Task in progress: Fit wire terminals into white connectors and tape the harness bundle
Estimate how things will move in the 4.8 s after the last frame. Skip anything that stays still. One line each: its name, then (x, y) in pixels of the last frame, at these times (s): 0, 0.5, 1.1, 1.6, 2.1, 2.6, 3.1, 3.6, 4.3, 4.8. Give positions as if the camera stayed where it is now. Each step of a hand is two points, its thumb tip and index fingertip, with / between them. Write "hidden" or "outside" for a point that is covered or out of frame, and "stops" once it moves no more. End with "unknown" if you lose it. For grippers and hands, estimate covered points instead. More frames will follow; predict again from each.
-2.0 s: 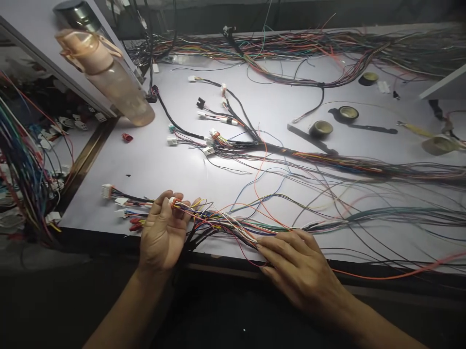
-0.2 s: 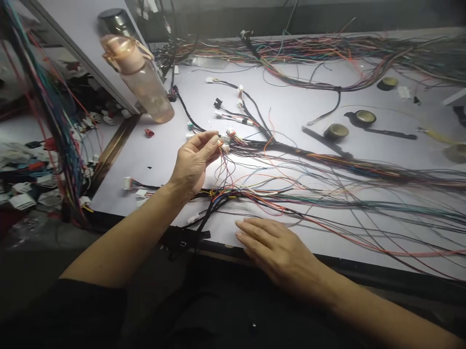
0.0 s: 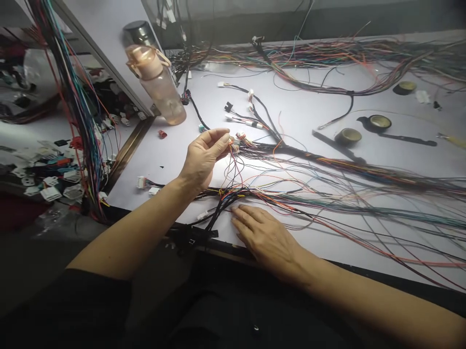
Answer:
loose multicolored wire harness with white connectors: (240, 196) (242, 187) (246, 185) (244, 184) (244, 181) (243, 182) (244, 181) (247, 179) (246, 178) (254, 182)
left hand: (230, 138)/(228, 133) (237, 129)/(234, 125) (219, 140)/(216, 139) (218, 144)/(216, 142) (217, 144)/(215, 142) (220, 146)/(220, 138) (238, 151)/(238, 151) (239, 155)/(238, 153) (241, 152)/(236, 151) (242, 152)/(236, 151)
right hand: (239, 233)/(232, 221) (217, 229)/(215, 221) (291, 223)/(283, 208) (284, 192)/(279, 189) (279, 184)/(275, 184) (245, 143)/(244, 143) (244, 151)/(242, 155) (258, 152)/(254, 156) (258, 149)/(253, 152) (315, 185)/(312, 190)

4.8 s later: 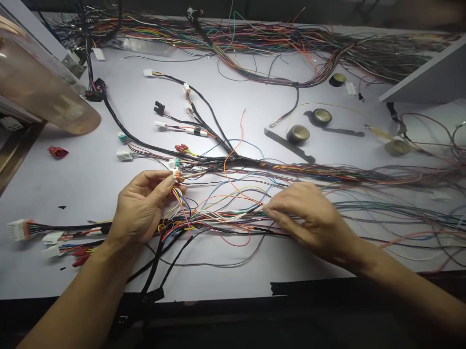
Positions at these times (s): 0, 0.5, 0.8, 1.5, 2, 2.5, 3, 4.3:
loose multicolored wire harness with white connectors: (197, 222) (197, 223) (196, 220) (197, 227) (191, 228) (186, 230) stops
black-taped branching wire harness: (237, 162) (237, 162) (237, 162) (237, 162) (237, 162) (237, 162) (230, 154) (235, 147)
left hand: (177, 179)/(170, 176) (177, 180)/(171, 176) (175, 180)/(170, 176) (173, 178)/(169, 174) (164, 180)/(156, 164) (150, 182)/(146, 177) (147, 182)/(144, 180) (152, 184)/(151, 179)
right hand: (271, 211)/(268, 215) (260, 220)/(264, 226) (256, 217)/(251, 210) (251, 245)/(245, 251) (238, 221)/(227, 207) (243, 207)/(232, 196) (210, 158)/(212, 155) (231, 198)/(235, 205)

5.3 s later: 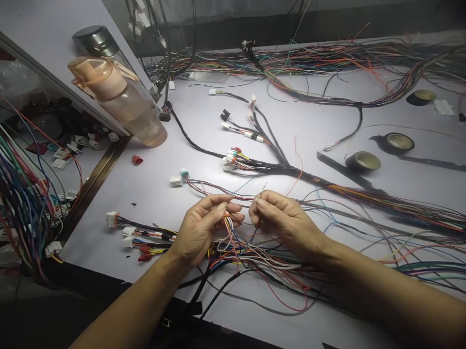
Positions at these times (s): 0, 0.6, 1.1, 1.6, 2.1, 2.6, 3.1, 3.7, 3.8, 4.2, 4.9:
black-taped branching wire harness: (287, 170) (287, 170) (286, 176) (282, 184) (281, 185) (286, 185) stops
left hand: (227, 205)/(230, 201) (228, 204)/(229, 201) (230, 205)/(221, 184) (230, 205)/(220, 190) (231, 205)/(219, 194) (233, 205)/(231, 198) (230, 201)/(236, 202) (237, 214)/(236, 193) (237, 214)/(235, 192) (233, 208)/(233, 209) (231, 200)/(235, 211)
right hand: (255, 199)/(256, 216) (283, 172)/(263, 181) (263, 185)/(259, 181) (258, 194)/(257, 193) (257, 194)/(252, 185) (253, 196)/(251, 200) (249, 201)/(251, 200) (250, 200)/(250, 203) (249, 201)/(251, 205) (246, 210)/(245, 199) (250, 200)/(246, 196)

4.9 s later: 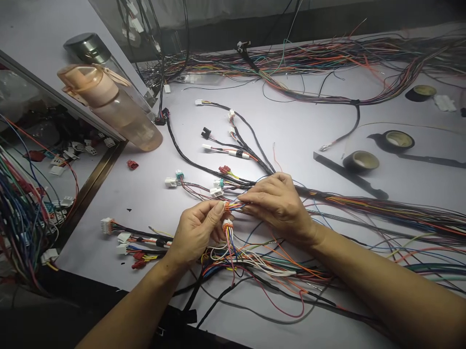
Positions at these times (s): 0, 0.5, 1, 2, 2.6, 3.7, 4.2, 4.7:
loose multicolored wire harness with white connectors: (234, 260) (236, 260) (234, 259) (236, 257) (235, 256) (235, 267) (233, 266) (240, 270)
left hand: (224, 204)/(230, 216) (227, 204)/(231, 210) (226, 206)/(227, 201) (226, 217)/(227, 202) (225, 213)/(223, 199) (224, 208)/(221, 200) (223, 211)/(217, 193) (223, 220)/(221, 202)

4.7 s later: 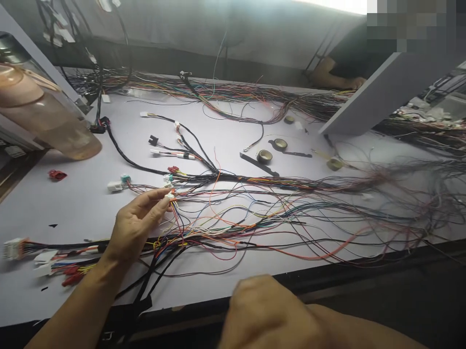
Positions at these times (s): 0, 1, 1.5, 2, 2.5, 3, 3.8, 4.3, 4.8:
loose multicolored wire harness with white connectors: (188, 239) (187, 242) (185, 243) (176, 249) (184, 246) (186, 248) (175, 251) (176, 253) (180, 252)
left hand: (169, 200)/(169, 192) (138, 226)/(136, 219) (136, 226)/(134, 219) (125, 234)/(124, 222) (146, 224)/(147, 214) (149, 222)/(154, 217) (145, 227)/(151, 219) stops

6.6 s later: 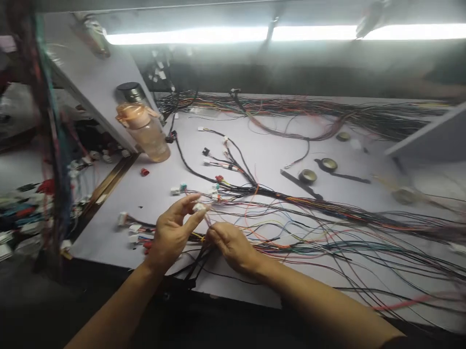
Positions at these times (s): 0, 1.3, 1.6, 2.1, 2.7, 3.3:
loose multicolored wire harness with white connectors: (222, 242) (232, 246) stops
left hand: (206, 216)/(200, 197) (205, 232)/(212, 237) (198, 233)/(206, 237) (195, 230)/(202, 235) (195, 233)/(204, 237) (201, 235)/(210, 240)
right hand: (209, 232)/(210, 246) (283, 280)/(273, 265) (306, 271)/(296, 263) (301, 270)/(292, 262) (274, 257)/(268, 248) (283, 288)/(281, 290)

